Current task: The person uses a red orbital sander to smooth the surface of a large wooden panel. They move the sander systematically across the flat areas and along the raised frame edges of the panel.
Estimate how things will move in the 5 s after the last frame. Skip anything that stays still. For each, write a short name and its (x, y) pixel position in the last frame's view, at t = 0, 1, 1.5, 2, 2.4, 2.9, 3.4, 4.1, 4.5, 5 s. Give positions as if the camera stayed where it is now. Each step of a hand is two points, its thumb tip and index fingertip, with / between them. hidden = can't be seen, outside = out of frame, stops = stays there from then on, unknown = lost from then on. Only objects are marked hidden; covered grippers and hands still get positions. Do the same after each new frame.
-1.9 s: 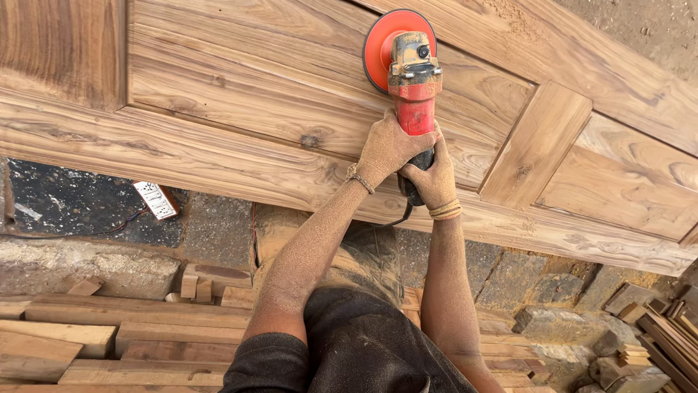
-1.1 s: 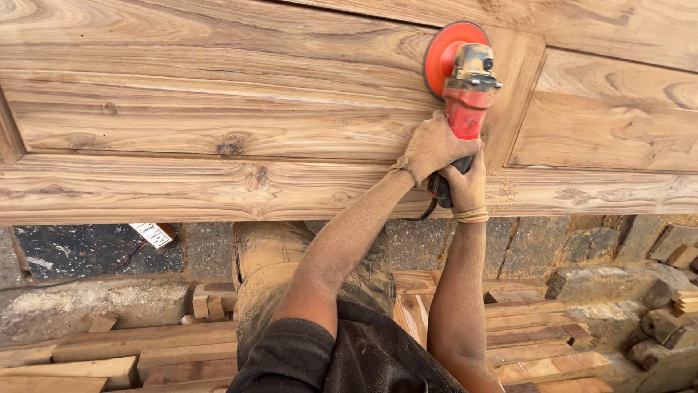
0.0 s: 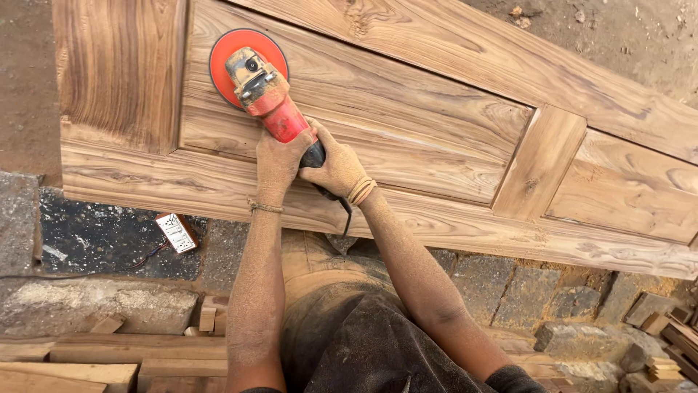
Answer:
red orbital sander: (273, 106) (525, 166) (517, 153) (519, 176) (503, 183) (381, 142) (246, 144) (466, 181) (500, 188) (351, 165)
left hand: (316, 129)/(298, 121) (533, 200)/(500, 179) (525, 187)/(490, 168) (527, 212)/(496, 190) (506, 219)/(477, 198) (402, 179)/(367, 162) (291, 167)/(279, 166) (483, 217)/(457, 199) (504, 224)/(477, 200) (374, 205)/(354, 183)
right hand: (300, 172)/(310, 116) (500, 209)/(513, 195) (500, 196)/(511, 181) (494, 219)/(507, 207) (476, 224)/(486, 211) (370, 200)/(387, 177) (284, 208)/(292, 167) (454, 232)/(469, 212) (471, 228)/(485, 217) (343, 225)/(362, 199)

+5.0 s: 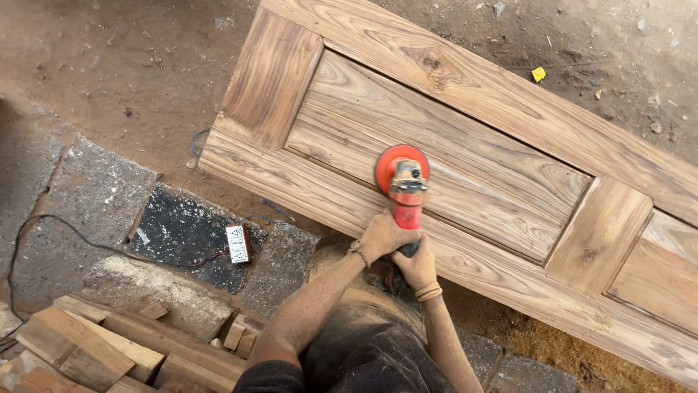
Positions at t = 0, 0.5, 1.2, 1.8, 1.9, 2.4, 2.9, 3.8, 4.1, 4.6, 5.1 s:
red orbital sander: (407, 200) (354, 175) (553, 273) (377, 116) (344, 96) (287, 66) (319, 80) (340, 68) (362, 72) (445, 113) (320, 60)
left hand: (421, 236)/(405, 219) (378, 201)/(356, 195) (545, 311)/(519, 277) (394, 151)/(386, 144) (364, 126)/(351, 121) (313, 89)/(298, 89) (345, 104)/(323, 105) (366, 97)/(344, 100) (386, 103)/(363, 105) (459, 143)/(430, 136) (344, 87)/(319, 89)
right hand: (390, 250)/(410, 233) (358, 226)/(374, 199) (500, 309)/(526, 299) (362, 174)/(382, 156) (333, 154)/(352, 135) (284, 118)/(304, 84) (311, 130)/(328, 100) (335, 120)/(353, 86) (354, 123)/(372, 93) (427, 164)/(441, 143) (315, 110)/(333, 70)

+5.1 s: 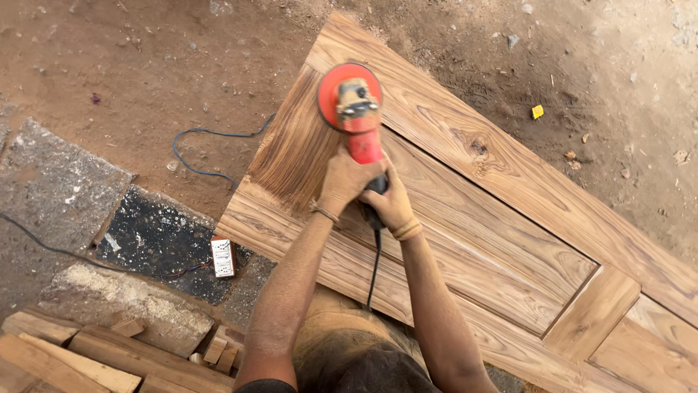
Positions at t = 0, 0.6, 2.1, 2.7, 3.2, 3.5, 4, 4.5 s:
red orbital sander: (361, 130) (377, 126) (392, 98) (317, 68) (402, 130) (455, 169) (519, 217) (573, 257)
left hand: (385, 164)/(351, 149) (404, 158)/(371, 147) (413, 134)/(381, 123) (343, 96)/(327, 85) (425, 162)/(401, 148) (474, 202)/(447, 184) (529, 250)/(502, 229) (579, 287)/(546, 261)
right hand: (357, 193)/(376, 147) (376, 188)/(399, 145) (385, 165)/(399, 131) (323, 135)/(343, 91) (395, 188)/(417, 150) (446, 223)/(467, 188) (509, 262)/(528, 236) (554, 293)/(565, 276)

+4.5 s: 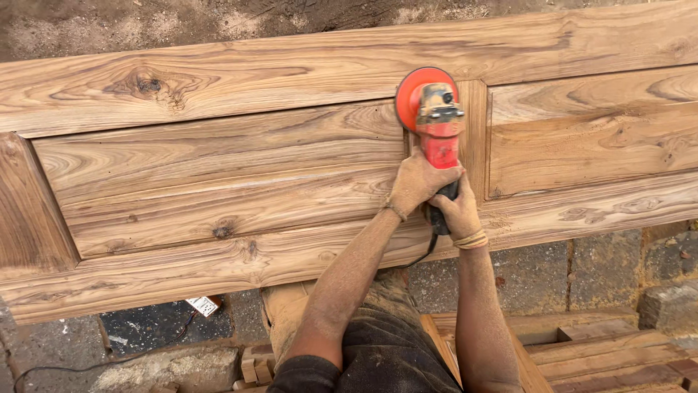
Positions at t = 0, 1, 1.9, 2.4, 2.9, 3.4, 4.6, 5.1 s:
red orbital sander: (438, 135) (313, 161) (163, 182) (323, 157) (441, 141) (530, 133) (369, 153) (485, 125)
left hand: (460, 170)/(423, 156) (337, 195)/(313, 182) (198, 201)/(191, 191) (356, 186)/(331, 172) (469, 174)/(433, 162) (543, 170)/(502, 154) (411, 173)/(385, 164) (511, 158)/(474, 146)
right hand: (431, 196)/(444, 165) (314, 224)/(326, 186) (193, 238)/(196, 188) (336, 221)/(349, 173) (443, 201)/(453, 166) (515, 184)/(521, 166) (388, 210)/(392, 170) (478, 181)/(488, 161)

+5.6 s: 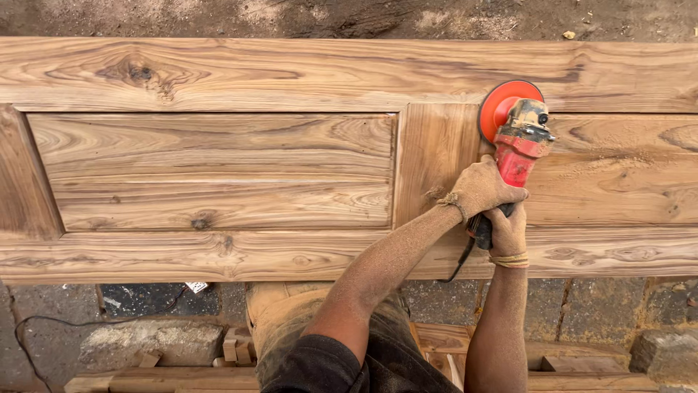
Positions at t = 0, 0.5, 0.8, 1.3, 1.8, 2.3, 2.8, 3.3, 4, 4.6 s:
red orbital sander: (517, 150) (328, 153) (197, 153) (63, 141) (54, 153) (53, 155) (50, 152) (164, 140) (370, 133) (546, 151)
left hand: (525, 199)/(489, 173) (347, 198)/(322, 176) (223, 192)/(210, 175) (95, 164)/(102, 159) (84, 178)/(92, 169) (85, 182)/(99, 171) (73, 177)/(82, 164) (191, 172)/(191, 161) (400, 173)/(367, 156) (555, 200)/(518, 167)
right hand: (486, 203)/(494, 191) (321, 215)/(329, 195) (203, 218)/(215, 194) (100, 199)/(107, 166) (91, 213)/(93, 178) (78, 222)/(93, 188) (89, 210)/(98, 167) (182, 210)/(205, 172) (369, 204)/(390, 169) (512, 207)/(519, 188)

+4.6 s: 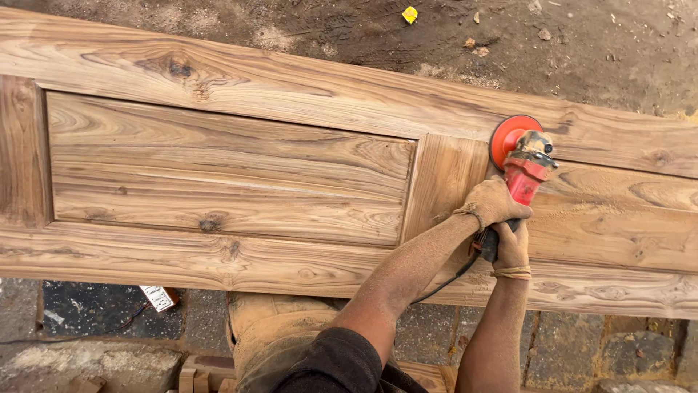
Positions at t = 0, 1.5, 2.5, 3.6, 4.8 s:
red orbital sander: (522, 176) (72, 122) (389, 121) (416, 125) (116, 119)
left hand: (529, 216)/(498, 190) (104, 145)/(112, 146) (414, 154)/(382, 144) (433, 166)/(401, 150) (142, 151)/(140, 146)
right hand: (497, 218)/(501, 204) (108, 184)/(126, 144) (386, 179)/(402, 155) (399, 177)/(409, 160) (122, 184)/(142, 159)

